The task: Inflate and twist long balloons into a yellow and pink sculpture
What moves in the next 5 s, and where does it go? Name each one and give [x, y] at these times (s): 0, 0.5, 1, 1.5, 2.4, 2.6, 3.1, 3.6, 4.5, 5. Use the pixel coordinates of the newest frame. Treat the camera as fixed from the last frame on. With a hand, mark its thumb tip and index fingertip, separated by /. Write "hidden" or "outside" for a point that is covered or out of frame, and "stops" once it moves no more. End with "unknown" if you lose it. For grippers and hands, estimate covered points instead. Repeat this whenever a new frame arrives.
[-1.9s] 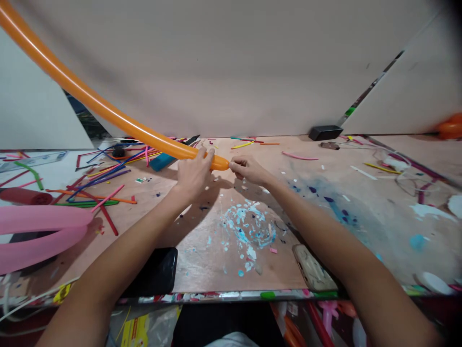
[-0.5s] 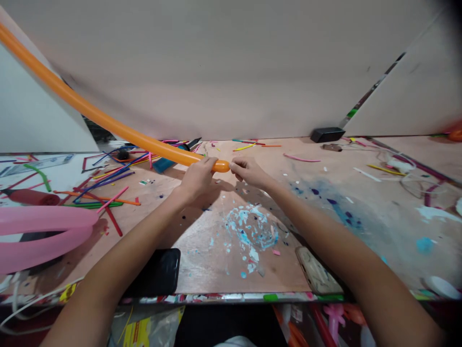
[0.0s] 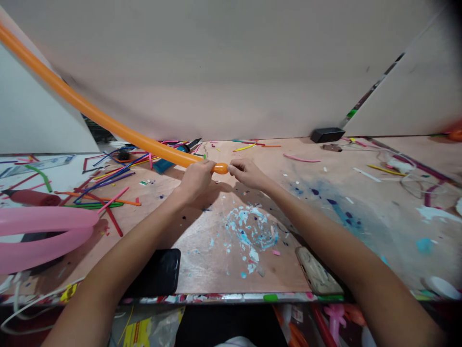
long orange balloon: [112, 125] [112, 123] [127, 131] [146, 139] [172, 153] [174, 154] [177, 154] [179, 155] [170, 158] [230, 139]
left hand: [212, 172]/[214, 169] [208, 170]/[213, 171] [210, 168]/[211, 170] [215, 173]/[219, 175] [218, 174]/[220, 178] [218, 174]/[220, 178] [217, 175]/[219, 179] [218, 176]/[223, 177] [222, 168]/[223, 173] [229, 159]/[231, 165]
right hand: [226, 166]/[234, 176] [226, 168]/[233, 177] [227, 168]/[231, 177] [218, 175]/[224, 180] [224, 176]/[229, 182] [224, 176]/[229, 182] [224, 176]/[230, 182] [228, 174]/[233, 180] [224, 166]/[229, 174] [248, 130]/[227, 152]

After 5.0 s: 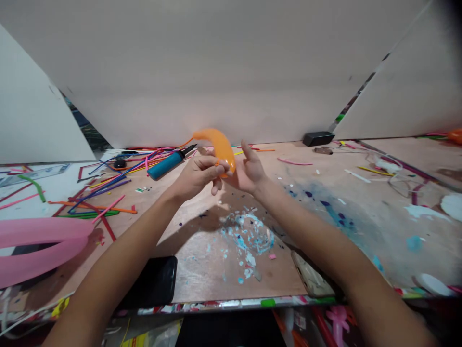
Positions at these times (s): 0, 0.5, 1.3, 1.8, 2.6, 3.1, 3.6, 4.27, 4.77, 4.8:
long orange balloon: [222, 147] [248, 168] [229, 169] [238, 159] [256, 152] [255, 152] [260, 146] [266, 142] [257, 138] [259, 138]
left hand: [222, 166]/[225, 171] [182, 165]/[182, 166] [163, 163]/[165, 162] [171, 164]/[172, 161] [188, 166]/[189, 164] stops
right hand: [240, 138]/[220, 159] [293, 132]/[290, 144] [258, 145]/[247, 154] [254, 145]/[248, 151] [243, 155]/[239, 162] [247, 146]/[239, 153] [245, 149]/[248, 152] [249, 144]/[250, 153] [246, 148]/[248, 154] [246, 149]/[248, 154]

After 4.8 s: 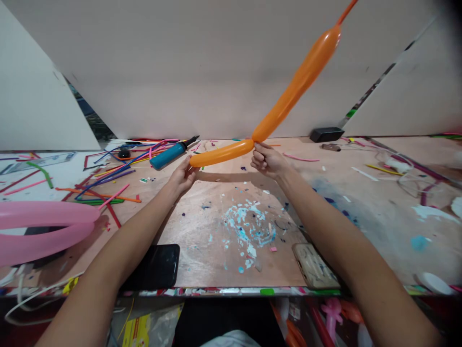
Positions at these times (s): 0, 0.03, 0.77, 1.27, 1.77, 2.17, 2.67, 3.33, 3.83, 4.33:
long orange balloon: [264, 130] [266, 130] [266, 131] [250, 151] [247, 153] [242, 155] [235, 160] [232, 156] [229, 160] [227, 162]
left hand: [190, 158]/[191, 155] [191, 158]/[192, 155] [193, 158]/[193, 157] [192, 159]/[193, 157] [186, 156]/[187, 155] [181, 155]/[180, 154] [173, 154]/[172, 150] [170, 156]/[174, 153] [167, 157]/[170, 154] [167, 157]/[170, 155]
right hand: [252, 140]/[253, 147] [252, 141]/[254, 147] [253, 141]/[257, 143] [269, 137]/[268, 149] [260, 145]/[262, 156] [255, 150]/[258, 158] [247, 159]/[248, 160] [257, 149]/[255, 155] [283, 139]/[280, 145] [280, 144]/[277, 145]

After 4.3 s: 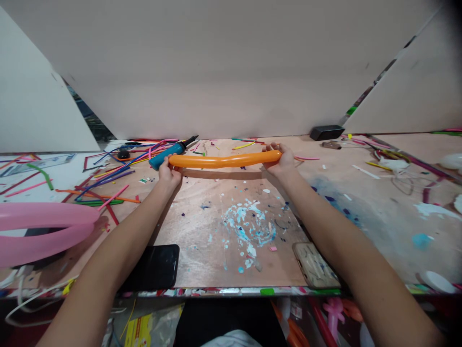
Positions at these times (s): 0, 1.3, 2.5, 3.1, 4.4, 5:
long orange balloon: [226, 161] [206, 187] [216, 191] [250, 173] [249, 158] [259, 162]
blue and black hand pump: [171, 151] [171, 151] [171, 151] [171, 151] [187, 158] [210, 169]
right hand: [279, 143]/[276, 144] [217, 174]/[214, 177] unknown

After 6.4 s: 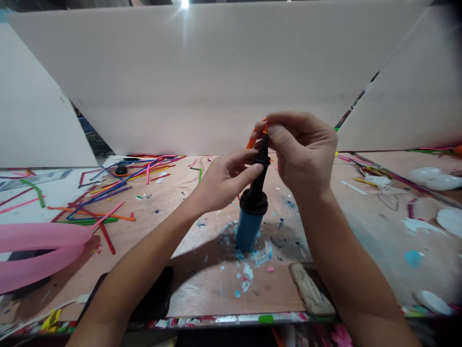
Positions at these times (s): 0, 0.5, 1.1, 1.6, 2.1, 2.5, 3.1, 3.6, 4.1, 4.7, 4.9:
long orange balloon: [252, 139] [260, 131] [251, 136] [240, 149] [214, 215] [215, 212] [214, 213] [209, 216] [237, 155] stops
blue and black hand pump: [253, 202] [250, 205] [241, 198] [231, 218] [231, 217] [231, 220] stops
left hand: [270, 167]/[271, 160] [264, 171]/[264, 163] [258, 163]/[249, 158] [238, 156]/[239, 155] [233, 157]/[239, 158] [235, 159]/[234, 164] [241, 165]/[237, 173] [237, 173]/[236, 186] [233, 165]/[230, 184] [237, 164]/[227, 181] [234, 163]/[223, 182]
right hand: [270, 128]/[265, 120] [267, 130]/[268, 120] [258, 135]/[250, 130] [243, 156]/[239, 150] [241, 154]/[242, 146] [239, 158]/[239, 149] [239, 158]/[248, 146] [236, 166]/[242, 144] [237, 167]/[253, 163] [238, 163]/[266, 164] [234, 168]/[256, 160]

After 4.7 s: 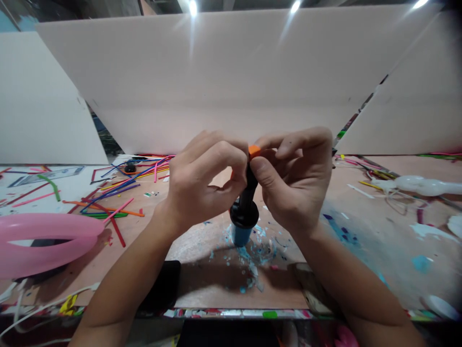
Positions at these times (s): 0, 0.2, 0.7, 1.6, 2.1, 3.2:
long orange balloon: [254, 150] [252, 152] [245, 155] [255, 161] [255, 163] [246, 157]
left hand: [249, 162]/[240, 176] [246, 160]/[237, 176] [237, 159]/[233, 173] [246, 166]/[243, 186] [253, 169]/[245, 184] [234, 173]/[232, 179]
right hand: [251, 160]/[277, 161] [248, 163]/[267, 157] [250, 164]/[251, 158] [254, 180]/[273, 174] [258, 178]/[267, 182] [261, 172]/[259, 179]

